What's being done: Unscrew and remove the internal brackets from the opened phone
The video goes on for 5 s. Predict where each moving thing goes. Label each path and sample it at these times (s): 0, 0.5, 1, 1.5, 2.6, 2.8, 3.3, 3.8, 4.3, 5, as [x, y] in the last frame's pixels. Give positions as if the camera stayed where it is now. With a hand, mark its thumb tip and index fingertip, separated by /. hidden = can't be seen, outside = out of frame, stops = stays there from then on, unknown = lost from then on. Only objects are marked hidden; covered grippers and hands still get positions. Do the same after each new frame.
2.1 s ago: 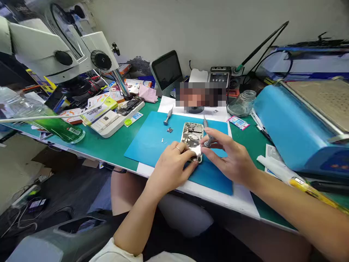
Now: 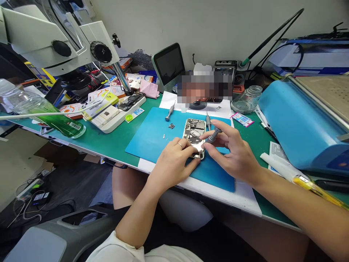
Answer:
gray precision screwdriver: [213, 137] [212, 137] [211, 137] [209, 141] [211, 138] [211, 136] [214, 137] [216, 135] [217, 133] [204, 128]
left hand: [199, 157]/[198, 154] [199, 157]/[198, 154] [198, 156]/[198, 155] [198, 157]/[199, 155] [199, 157]/[198, 155] [199, 156]/[198, 156] [199, 157]/[197, 155] [199, 159]/[198, 155] [202, 168]/[199, 150] [199, 165]/[199, 151]
right hand: [206, 145]/[209, 122] [205, 145]/[208, 123] [205, 145]/[207, 123] [205, 147]/[203, 128] [206, 145]/[206, 125] [206, 144]/[207, 121] [206, 144]/[209, 122] [208, 142]/[215, 119] [211, 142]/[219, 115] [203, 139]/[204, 109]

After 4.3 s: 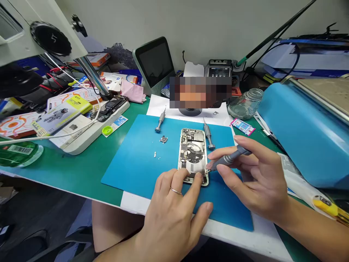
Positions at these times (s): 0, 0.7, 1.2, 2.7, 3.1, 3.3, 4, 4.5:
gray precision screwdriver: [229, 158] [214, 154] [206, 157] [202, 161] [203, 160] [202, 160] [201, 160] [200, 162]
left hand: [208, 201]/[202, 174] [203, 195]/[201, 174] [203, 194]/[200, 176] [204, 195]/[199, 179] [204, 195]/[199, 180] [205, 196]/[199, 181] [207, 198]/[199, 179] [207, 197]/[199, 176]
right hand: [219, 166]/[234, 135] [208, 164]/[214, 130] [202, 167]/[203, 135] [202, 168]/[199, 139] [201, 169]/[200, 140] [201, 170]/[199, 141] [200, 168]/[198, 141] [205, 172]/[201, 147]

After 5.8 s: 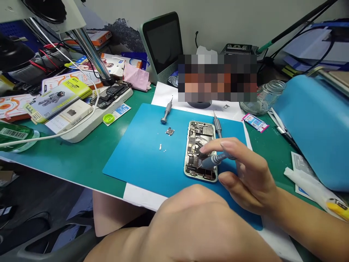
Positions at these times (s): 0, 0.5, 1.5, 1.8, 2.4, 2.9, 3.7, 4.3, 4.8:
right hand: [218, 174]/[224, 145] [218, 168]/[221, 145] [214, 166]/[214, 140] [213, 169]/[213, 145] [212, 171]/[221, 137] [212, 170]/[222, 137] [221, 169]/[220, 145] [216, 171]/[221, 145] [214, 170]/[227, 137]

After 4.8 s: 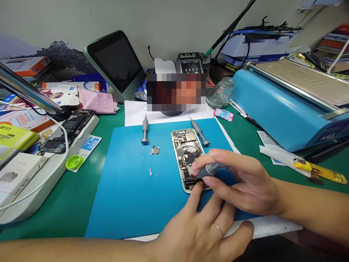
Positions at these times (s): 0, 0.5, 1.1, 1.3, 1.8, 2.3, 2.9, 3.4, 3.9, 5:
gray precision screwdriver: [210, 170] [214, 166] [211, 167] [210, 167] [209, 168] [210, 170] [210, 169] [211, 164] [209, 164] [213, 180]
right hand: [210, 179]/[213, 152] [212, 176]/[218, 146] [209, 177]/[214, 148] [210, 176]/[214, 147] [209, 178]/[211, 152] [212, 177]/[209, 154] [207, 178]/[212, 150] [208, 173]/[213, 142] [207, 175]/[211, 145] [210, 187]/[203, 176]

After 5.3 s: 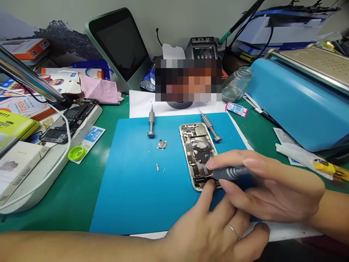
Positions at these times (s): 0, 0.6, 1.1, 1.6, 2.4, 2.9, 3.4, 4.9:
gray precision screwdriver: [231, 172] [230, 163] [234, 159] [242, 152] [244, 170] [239, 177] [244, 188] [242, 178]
right hand: [220, 178]/[216, 165] [223, 173]/[239, 143] [227, 168]/[243, 134] [233, 160]/[244, 129] [235, 176]/[258, 151] [232, 180]/[238, 163] [231, 189]/[217, 191] [236, 186]/[244, 169]

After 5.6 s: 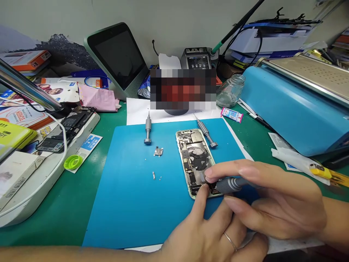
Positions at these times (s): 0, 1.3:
gray precision screwdriver: [232, 185] [240, 176]
right hand: [229, 190]/[235, 164] [232, 179]/[241, 151]

